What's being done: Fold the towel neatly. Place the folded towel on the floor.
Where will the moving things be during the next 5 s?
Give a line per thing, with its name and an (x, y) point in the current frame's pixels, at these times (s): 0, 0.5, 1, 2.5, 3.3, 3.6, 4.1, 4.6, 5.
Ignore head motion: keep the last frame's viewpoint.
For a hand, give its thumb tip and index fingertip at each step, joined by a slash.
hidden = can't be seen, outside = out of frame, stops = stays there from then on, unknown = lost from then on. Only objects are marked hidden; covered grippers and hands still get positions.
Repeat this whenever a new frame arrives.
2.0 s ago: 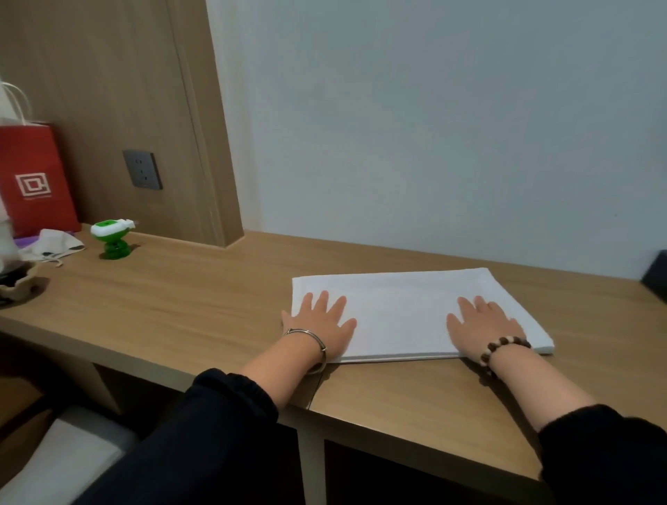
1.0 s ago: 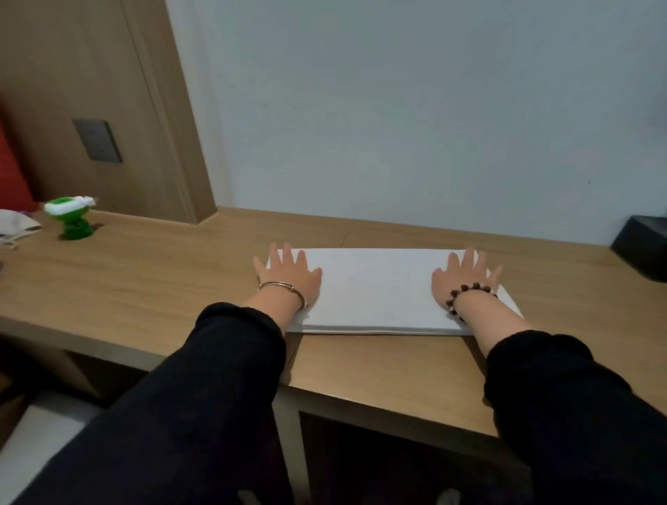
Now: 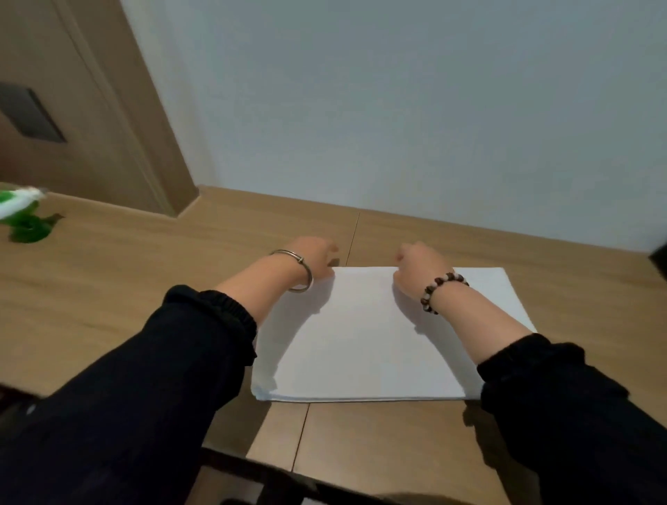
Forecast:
folded white towel: (386, 333) (389, 323) (315, 286) hidden hidden hidden hidden hidden hidden
left hand: (330, 267)/(333, 246) (343, 292)/(338, 282) (240, 267)/(254, 264) unknown
right hand: (403, 267)/(399, 259) (399, 288)/(406, 281) (359, 262)/(368, 261) outside outside outside outside outside unknown

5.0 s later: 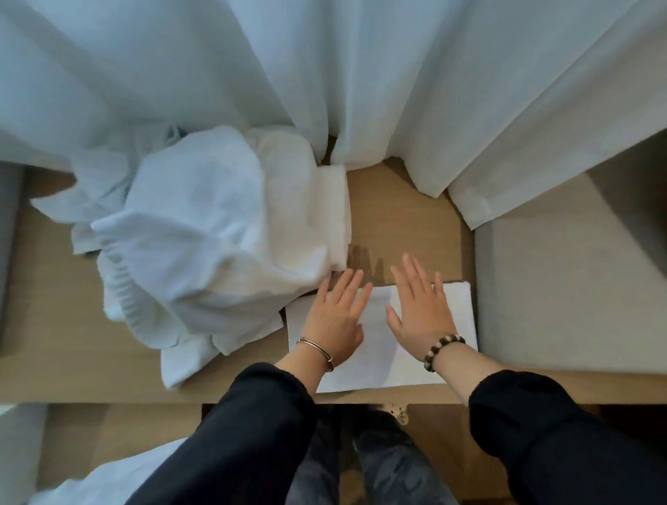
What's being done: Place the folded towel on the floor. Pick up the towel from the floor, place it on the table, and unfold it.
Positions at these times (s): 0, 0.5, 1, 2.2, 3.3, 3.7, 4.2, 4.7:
white hand towel: (102, 179) (102, 179) (102, 179) outside hidden hidden hidden hidden
left hand: (359, 321)/(365, 278) (200, 257)/(179, 206) (111, 215)/(119, 203) unknown
right hand: (387, 301)/(393, 260) (241, 265)/(271, 212) (154, 252)/(174, 182) outside unknown

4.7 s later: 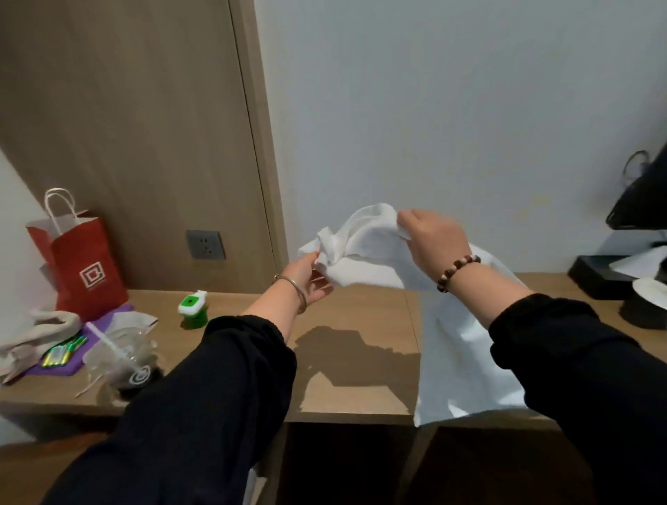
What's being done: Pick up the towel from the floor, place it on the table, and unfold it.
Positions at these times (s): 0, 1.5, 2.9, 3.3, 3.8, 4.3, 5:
white hand towel: (443, 307) (464, 329) (446, 331) (461, 341) (457, 338) (439, 341) (466, 348)
left hand: (324, 254)/(331, 260) (376, 323)/(381, 318) (353, 322)/(354, 313) (440, 323)/(435, 310) (451, 337)/(441, 329) (403, 355)/(388, 326) (372, 336)/(379, 344)
right hand: (412, 241)/(405, 229) (440, 318)/(438, 316) (517, 305)/(509, 308) (475, 342)/(490, 350) (462, 320)/(452, 302) (429, 324)/(418, 314) (474, 310)/(469, 308)

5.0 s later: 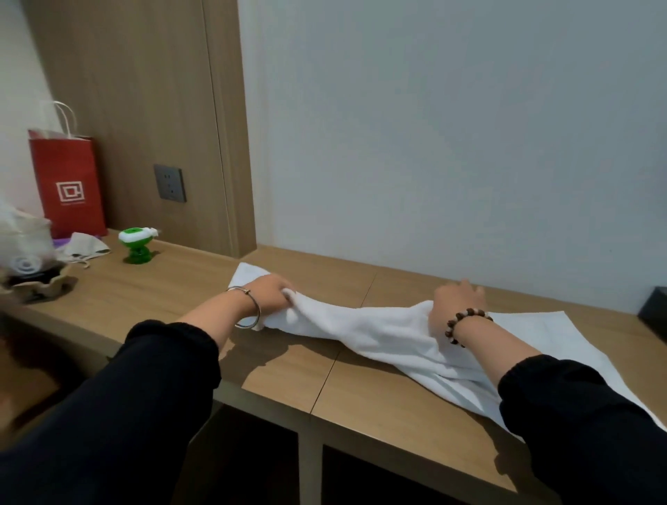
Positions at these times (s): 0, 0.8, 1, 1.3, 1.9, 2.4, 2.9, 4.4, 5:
white hand towel: (401, 338) (397, 374) (401, 372) (397, 364) (388, 323) (443, 313) (452, 317) (435, 316) (419, 322)
left hand: (283, 297)/(285, 307) (307, 336)/(303, 332) (305, 308)/(300, 311) (292, 274)/(286, 280) (271, 263)/(269, 258) (337, 324)/(335, 299) (263, 292)/(271, 281) (296, 304)/(283, 273) (224, 322)/(225, 324)
right hand: (442, 304)/(440, 305) (381, 346)/(394, 350) (390, 343)/(402, 350) (385, 332)/(395, 330) (433, 259)/(434, 270) (359, 327)/(369, 304) (410, 325)/(397, 310) (374, 318)/(374, 315) (382, 310)/(388, 319)

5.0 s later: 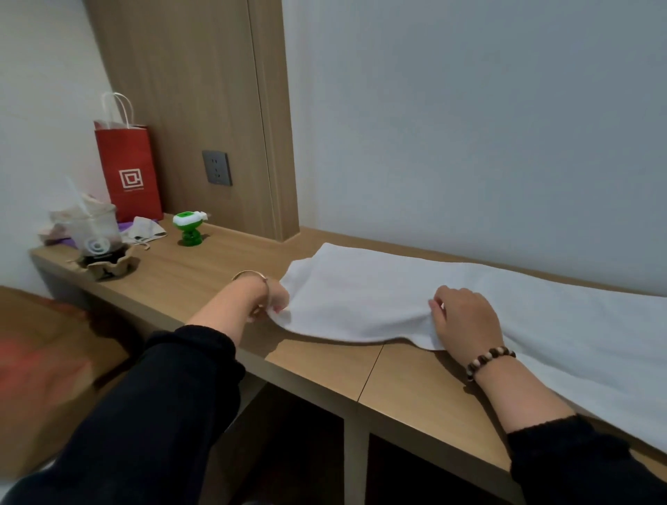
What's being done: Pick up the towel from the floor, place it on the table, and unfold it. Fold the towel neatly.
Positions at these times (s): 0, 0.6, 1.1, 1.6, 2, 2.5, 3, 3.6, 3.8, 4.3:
white hand towel: (479, 312) (466, 331) stops
left hand: (271, 304)/(271, 306) (352, 295)/(348, 301) (378, 306)/(375, 286) (414, 322)/(418, 302) (424, 327)/(421, 303) (462, 314)/(458, 294) (484, 330)/(477, 305) (483, 330)/(476, 305) (484, 330)/(475, 306) (489, 308)/(480, 287)
right hand: (433, 298)/(440, 307) (435, 309)/(431, 316) (406, 320)/(420, 298) (455, 325)/(460, 308) (556, 356)/(571, 336) (545, 331)/(547, 320) (607, 341)/(618, 325) (534, 354)/(548, 334) (602, 364)/(621, 347) (533, 313)/(537, 292)

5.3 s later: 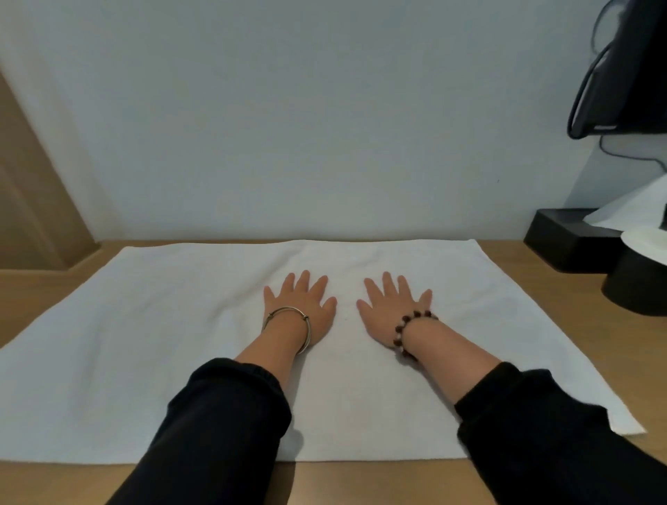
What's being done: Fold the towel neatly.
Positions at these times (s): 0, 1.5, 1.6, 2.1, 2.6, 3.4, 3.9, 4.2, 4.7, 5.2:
white hand towel: (307, 338) (246, 336) (252, 335) (306, 352) (340, 373) (326, 391) (323, 368) (316, 350) (318, 372) (332, 460)
left hand: (329, 294)/(322, 271) outside outside (295, 351)/(276, 337) (262, 337)/(248, 343) (282, 327)/(295, 302) (280, 304)/(282, 283) (257, 291)/(277, 272) (205, 248)/(234, 233) (223, 379)/(235, 355)
right hand: (361, 297)/(369, 274) (189, 339)/(205, 311) (188, 340)/(205, 313) (336, 266)/(335, 276) (341, 312)/(345, 314) (381, 303)/(382, 308) (384, 279)/(375, 273) (359, 264)/(359, 262) (399, 221)/(389, 223) (410, 351)/(408, 343)

